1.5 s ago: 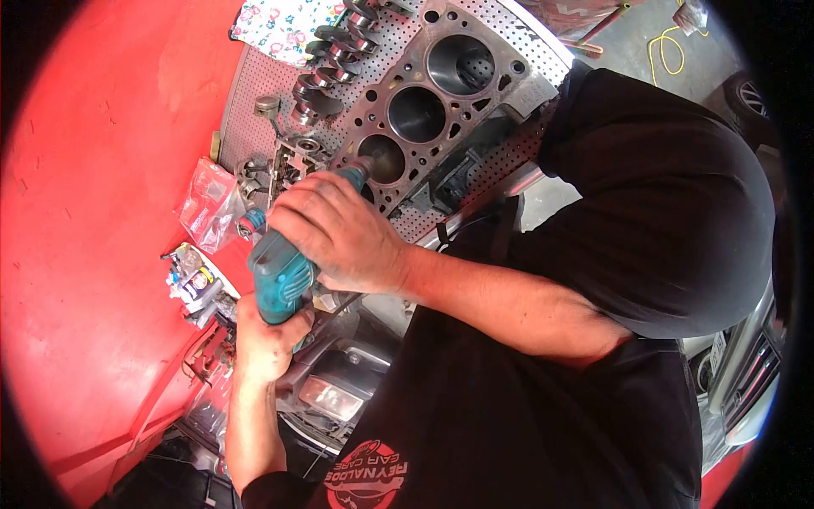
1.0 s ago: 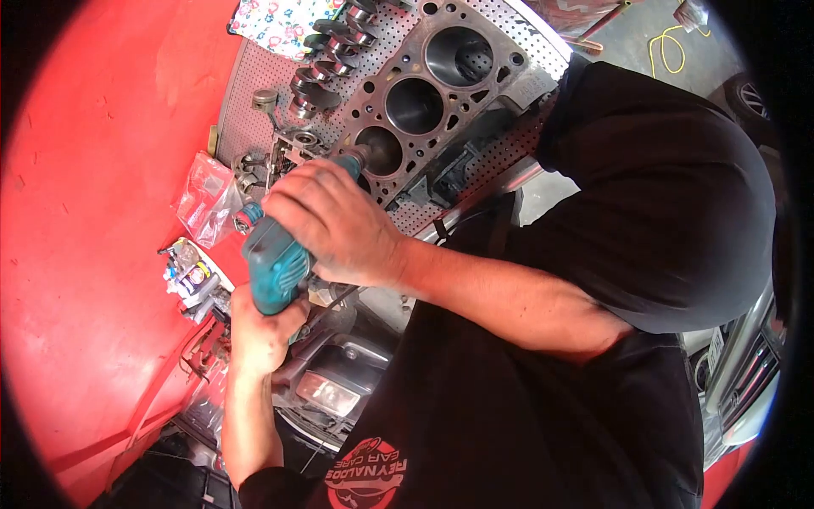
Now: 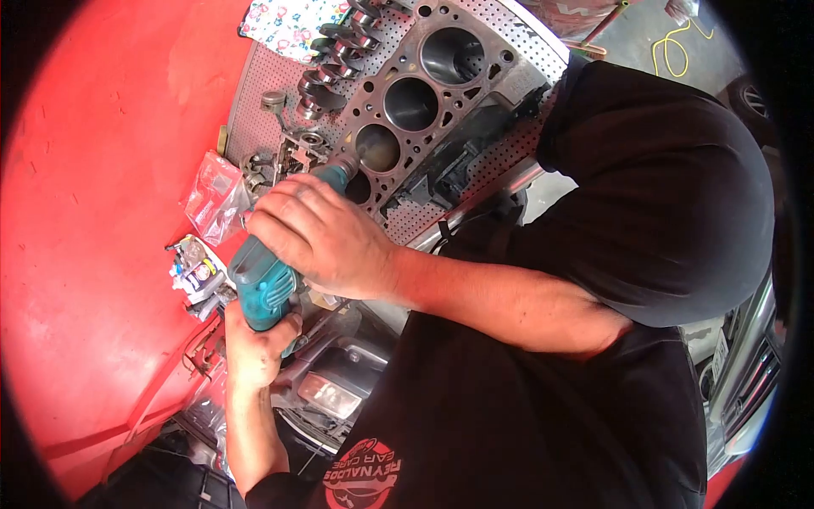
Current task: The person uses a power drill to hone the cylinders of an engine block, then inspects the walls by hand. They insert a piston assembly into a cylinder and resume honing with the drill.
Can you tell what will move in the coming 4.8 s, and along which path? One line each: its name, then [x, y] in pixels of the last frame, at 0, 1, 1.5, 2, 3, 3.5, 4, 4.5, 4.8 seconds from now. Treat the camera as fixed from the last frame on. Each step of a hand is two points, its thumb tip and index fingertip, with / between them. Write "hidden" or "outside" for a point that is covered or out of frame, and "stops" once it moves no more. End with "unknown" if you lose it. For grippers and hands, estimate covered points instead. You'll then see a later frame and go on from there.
teal power drill with honing attachment: [280, 247] [318, 201] [340, 175] [328, 192] [282, 233] [272, 249] [270, 245] [292, 222] [306, 206]
left hand: [297, 313]/[296, 299] [326, 260]/[329, 248] [344, 231]/[348, 218] [329, 251]/[331, 238] [289, 300]/[291, 283] [290, 306]/[288, 288] [283, 305]/[284, 283] [299, 286]/[299, 272] [315, 263]/[316, 252]
right hand: [288, 250]/[257, 216] [333, 200]/[310, 162] [356, 184]/[343, 131] [336, 198]/[318, 153] [285, 239]/[257, 206] [281, 251]/[250, 220] [273, 245]/[247, 212] [302, 227]/[272, 189] [319, 206]/[296, 165]

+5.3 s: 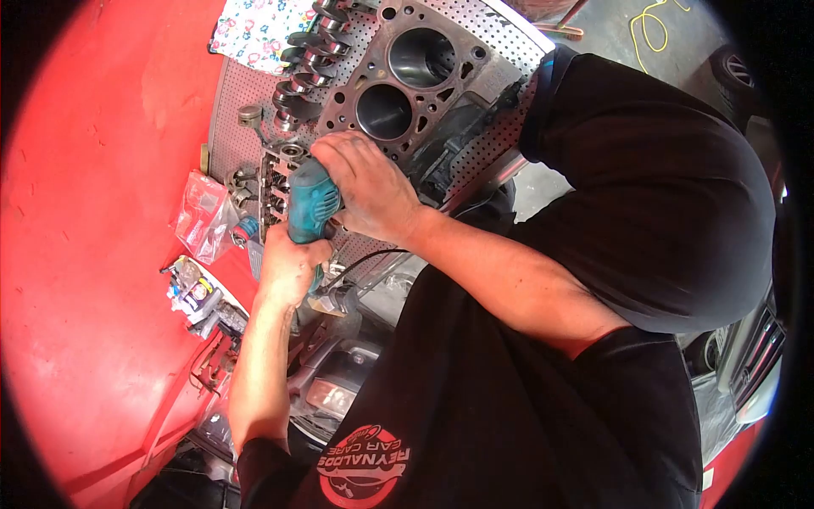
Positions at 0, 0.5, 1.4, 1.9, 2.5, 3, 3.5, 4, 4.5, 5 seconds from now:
teal power drill with honing attachment: [318, 191] [308, 202] [264, 251] [263, 262] [252, 278] [261, 260] [283, 227] [316, 194] [308, 203] [258, 279]
left hand: [327, 246]/[330, 235] [316, 258]/[318, 244] [279, 313]/[280, 297] [279, 319]/[279, 304] [273, 333]/[269, 309] [280, 317]/[277, 299] [299, 283]/[300, 270] [324, 247]/[328, 237] [317, 256]/[317, 246] [279, 337]/[277, 317]
right hand: [332, 201]/[315, 149] [318, 209]/[296, 165] [269, 255]/[238, 226] [265, 264]/[237, 239] [253, 281]/[222, 254] [267, 263]/[236, 234] [297, 227]/[266, 196] [333, 199]/[311, 154] [320, 206]/[298, 165] [258, 285]/[230, 257]

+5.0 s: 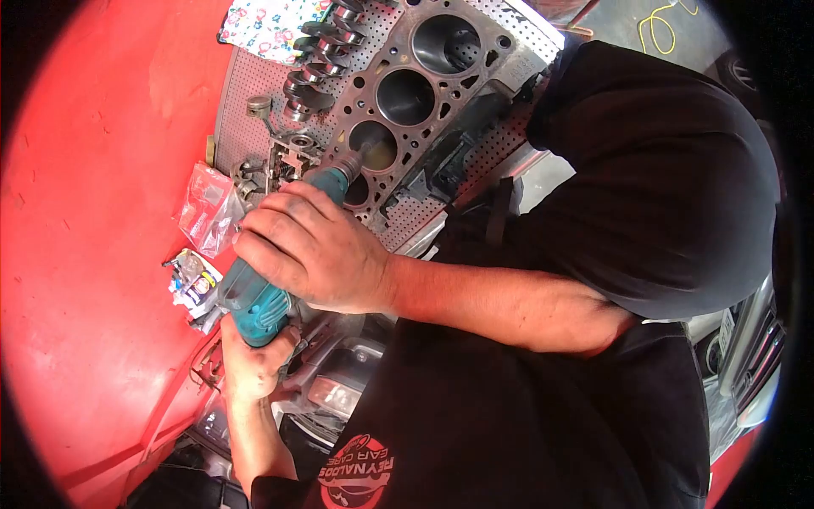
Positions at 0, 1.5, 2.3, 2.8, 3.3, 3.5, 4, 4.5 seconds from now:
teal power drill with honing attachment: [270, 265] [261, 238] [256, 240] [288, 208] [319, 181] [325, 175] [330, 172] [305, 213]
left hand: [290, 329]/[288, 307] [281, 305]/[281, 286] [274, 312]/[270, 285] [298, 280]/[301, 258] [322, 245]/[326, 231] [329, 237]/[334, 224] [333, 231]/[341, 217] [312, 279]/[316, 265]
right hand: [270, 270]/[242, 237] [276, 238]/[245, 201] [262, 240]/[239, 199] [302, 213]/[274, 165] [333, 193]/[313, 136] [340, 187]/[325, 130] [343, 186]/[333, 129] [320, 218]/[293, 175]

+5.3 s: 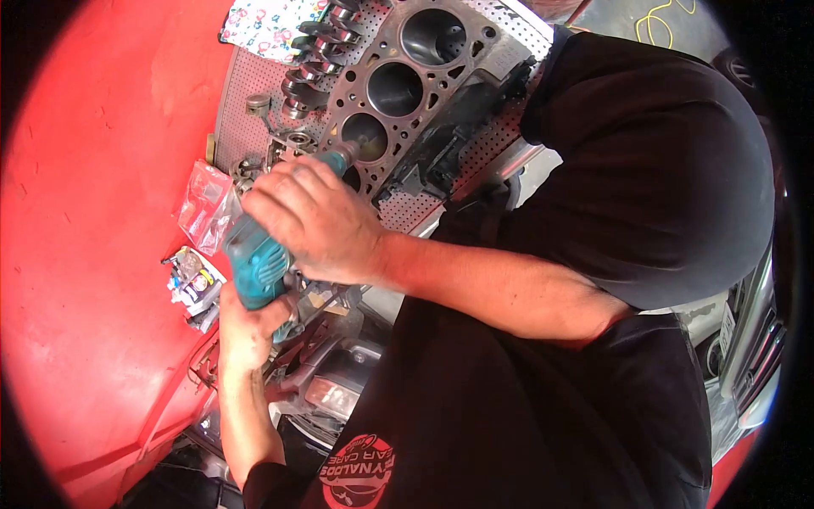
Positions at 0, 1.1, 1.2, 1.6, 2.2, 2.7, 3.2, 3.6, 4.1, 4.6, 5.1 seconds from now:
teal power drill with honing attachment: [271, 234] [254, 232] [262, 224] [283, 198] [322, 166] [324, 164] [242, 247] [232, 256] [252, 233] [279, 204] [318, 173]
left hand: [289, 300]/[287, 281] [271, 298]/[269, 277] [276, 290]/[276, 273] [294, 263]/[296, 252] [322, 224]/[329, 211] [321, 221]/[327, 212] [257, 321]/[250, 276] [255, 329]/[242, 288] [268, 298]/[268, 283] [288, 269]/[290, 256] [321, 228]/[322, 221]
right hand: [277, 236]/[248, 199] [260, 231]/[235, 191] [272, 224]/[242, 184] [298, 205]/[266, 158] [336, 178]/[319, 121] [337, 173]/[321, 121] [240, 247]/[215, 213] [230, 258]/[204, 224] [253, 231]/[228, 196] [291, 207]/[259, 165] [332, 177]/[311, 127]

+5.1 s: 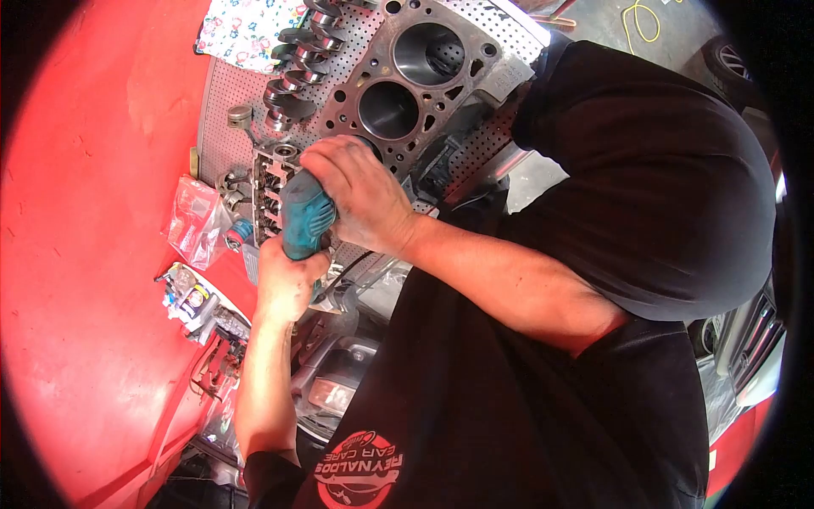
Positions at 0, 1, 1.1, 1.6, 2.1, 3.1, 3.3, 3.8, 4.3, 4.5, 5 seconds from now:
teal power drill with honing attachment: [314, 204] [260, 317] [259, 311] [291, 248] [318, 201] [325, 355] [314, 378] [351, 374] [356, 369] [356, 364] [353, 359]
left hand: [322, 258]/[322, 250] [291, 369]/[284, 344] [289, 364]/[285, 344] [310, 305]/[310, 293] [329, 257]/[331, 248] [365, 398]/[331, 350] [326, 399]/[312, 352] [337, 389]/[337, 356] [341, 383]/[346, 347] [341, 379]/[346, 341] [339, 370]/[343, 338]
right hand: [329, 207]/[305, 160] [261, 321]/[229, 293] [261, 314]/[228, 284] [303, 246]/[269, 214] [332, 204]/[312, 156] [336, 395]/[312, 413] [346, 405]/[336, 423] [354, 316]/[322, 314] [356, 134]/[327, 103] [355, 137]/[329, 106] [392, 219]/[377, 169]

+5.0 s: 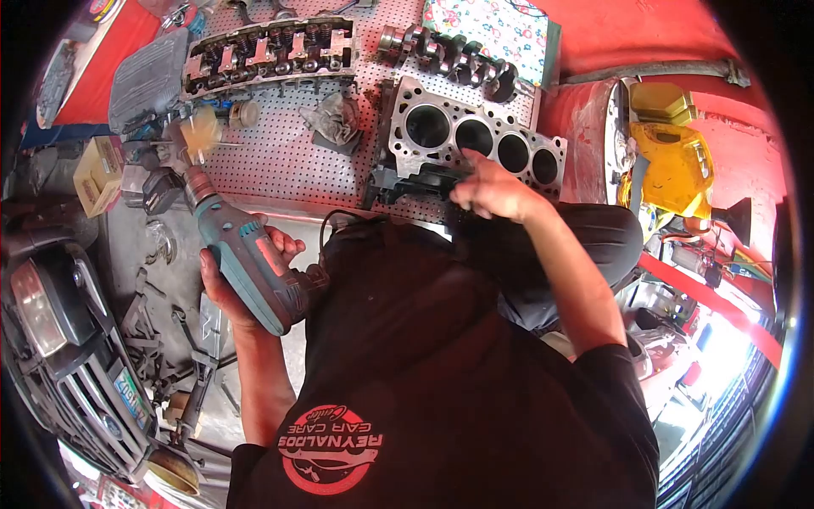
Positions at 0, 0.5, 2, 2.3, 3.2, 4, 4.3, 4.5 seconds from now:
teal power drill with honing attachment: [242, 257] [248, 238] [257, 225] [248, 237] [254, 231] [282, 202] [297, 198] [294, 200]
left hand: [193, 256]/[261, 218] [197, 233]/[270, 206] [203, 216]/[271, 190] [200, 232]/[264, 208] [205, 226]/[270, 204] [231, 176]/[307, 176] [249, 168]/[322, 171] [245, 173]/[318, 174]
right hand: [461, 188]/[460, 156] [447, 136]/[458, 122] [483, 129]/[508, 113] [486, 133]/[505, 110] [443, 149]/[446, 133] [448, 136]/[451, 126] [447, 143]/[456, 134] [456, 147]/[455, 133]

